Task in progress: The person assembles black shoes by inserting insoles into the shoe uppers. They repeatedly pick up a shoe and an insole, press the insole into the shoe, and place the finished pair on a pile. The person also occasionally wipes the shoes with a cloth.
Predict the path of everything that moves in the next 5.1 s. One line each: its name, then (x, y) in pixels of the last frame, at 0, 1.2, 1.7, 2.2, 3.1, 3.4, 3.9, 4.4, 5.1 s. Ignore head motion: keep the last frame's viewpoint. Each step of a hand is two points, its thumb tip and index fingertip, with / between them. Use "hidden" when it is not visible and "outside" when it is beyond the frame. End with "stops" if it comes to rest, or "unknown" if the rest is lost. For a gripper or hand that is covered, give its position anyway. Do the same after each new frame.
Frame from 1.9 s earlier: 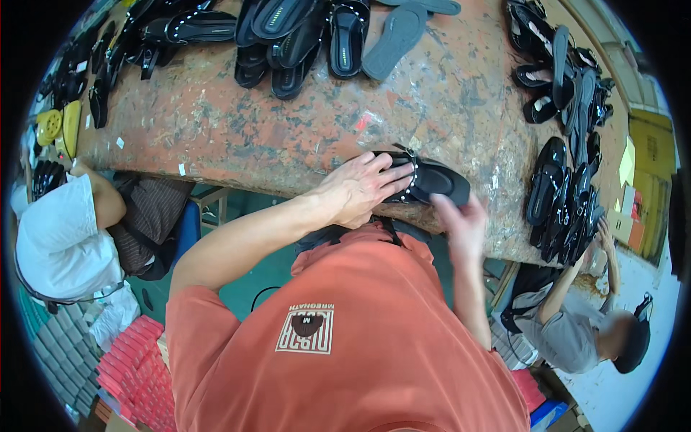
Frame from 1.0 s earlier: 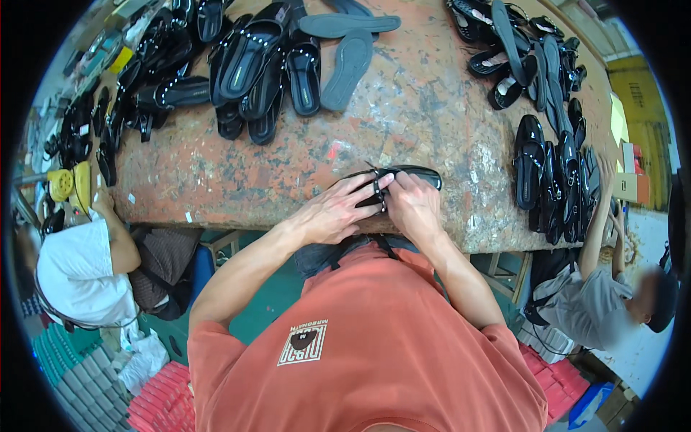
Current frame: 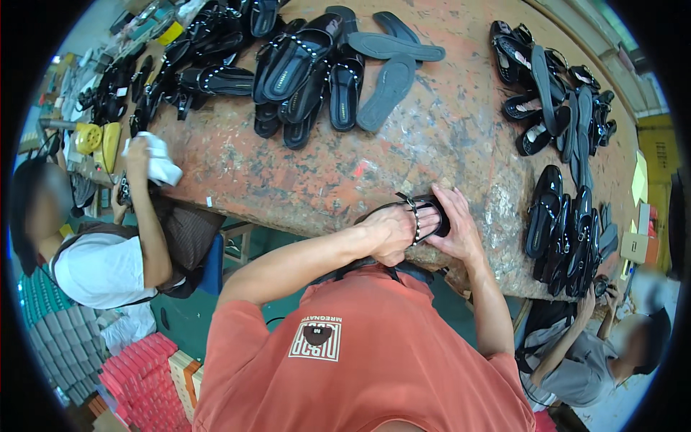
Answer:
black studded mule shoe: (410, 218) (470, 228) (268, 94) hidden hidden hidden hidden hidden hidden
bunch of glossy black mules: (564, 235) (564, 235) (564, 235) (540, 232) (386, 194) (317, 184) (241, 122) stops
dark gray insole: (397, 30) (397, 30) (397, 30) (397, 30) (397, 30) (397, 30) (397, 30) (401, 32) (445, 114)
dark gray insole: hidden (339, 19) (339, 19) (339, 19) (339, 19) (339, 19) (339, 19) (341, 18) (465, 70)
left hand: (401, 249)/(431, 222) (469, 225)/(507, 214) (211, 102)/(211, 87) (471, 200)/(461, 163) (374, 245)/(307, 196) (321, 238)/(263, 185) (218, 134)/(197, 104) (366, 190)/(368, 166) (347, 133)/(356, 111)
right hand: (428, 235)/(435, 186) (433, 259)/(438, 253) (538, 253)/(554, 246) (592, 248)/(598, 249) (441, 216)/(449, 195) (357, 209)/(383, 177) (274, 135)/(303, 114) (357, 35)/(368, 15) (492, 64)/(487, 47)

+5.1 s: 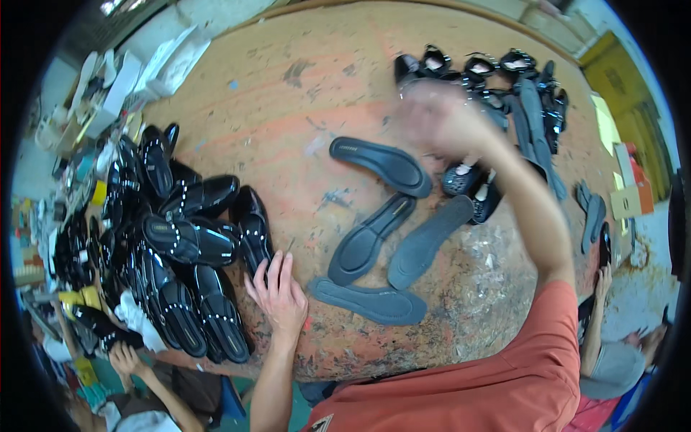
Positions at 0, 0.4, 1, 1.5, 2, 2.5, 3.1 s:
dark gray insole: (367, 301) (367, 301) (367, 301) (366, 308) (398, 336) (379, 300) (364, 363)
black studded mule shoe: hidden hidden (347, 226) (347, 226) (309, 257) (335, 356) (353, 355)
black studded mule shoe: hidden (484, 185) (427, 262) (418, 278) stops
cluster of black shoes and insoles: (459, 113) (464, 115) (417, 209) (428, 246) stops
left hand: (287, 280)/(286, 256) (292, 285)/(292, 264) (295, 294)/(290, 275) (361, 312)/(355, 294) (295, 290)/(281, 275) (301, 362)/(312, 352) (297, 353)/(288, 338)
right hand: (413, 133)/(402, 109) (457, 70)/(473, 70) (347, 197)/(333, 162) (355, 332)/(356, 311) (401, 348)/(407, 332) (384, 324)/(401, 302) (384, 368)/(374, 362)

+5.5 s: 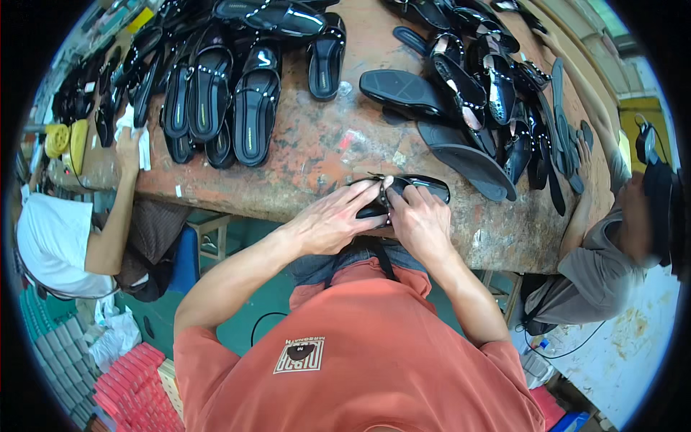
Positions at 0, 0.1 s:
dark gray insole: (387, 199) (363, 326)
black studded mule shoe: (395, 199) (371, 325)
left hand: (355, 228)/(387, 202) (335, 347)/(365, 333)
right hand: (395, 225)/(393, 199) (387, 341)/(383, 318)

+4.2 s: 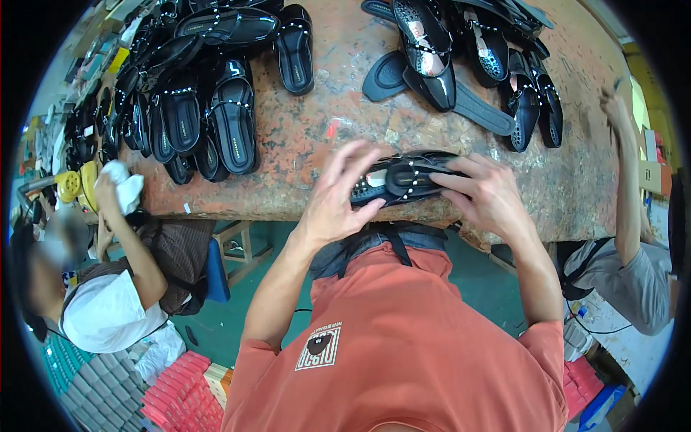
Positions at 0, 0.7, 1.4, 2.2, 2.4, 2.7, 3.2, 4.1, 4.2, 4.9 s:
black studded mule shoe: (408, 179) (384, 184) (396, 180) (415, 175) (406, 175) (415, 175) (414, 175) (502, 161) (502, 161) hidden
dark gray insole: (423, 176) (380, 183) (397, 182) (410, 172) (401, 178) hidden hidden hidden hidden hidden
dark gray insole: (473, 108) (473, 108) (473, 108) (473, 108) (473, 108) (473, 108) (473, 108) (473, 108) (473, 108) (452, 113)
left hand: (372, 200)/(371, 152) (355, 199)/(341, 186) (380, 225)/(394, 184) (378, 220)/(400, 188) (369, 216)/(399, 192) (388, 221)/(424, 182) (383, 221)/(426, 179) (490, 188)/(522, 155) (494, 192)/(525, 160) (234, 57)/(214, 34)
right hand: (452, 194)/(442, 177) (406, 187)/(395, 176) (425, 187)/(414, 154) (416, 186)/(411, 168) (418, 201)/(413, 172) (427, 203)/(429, 137) (430, 202)/(430, 136) (461, 204)/(453, 175) (463, 206)/(452, 176) (462, 137)/(460, 116)

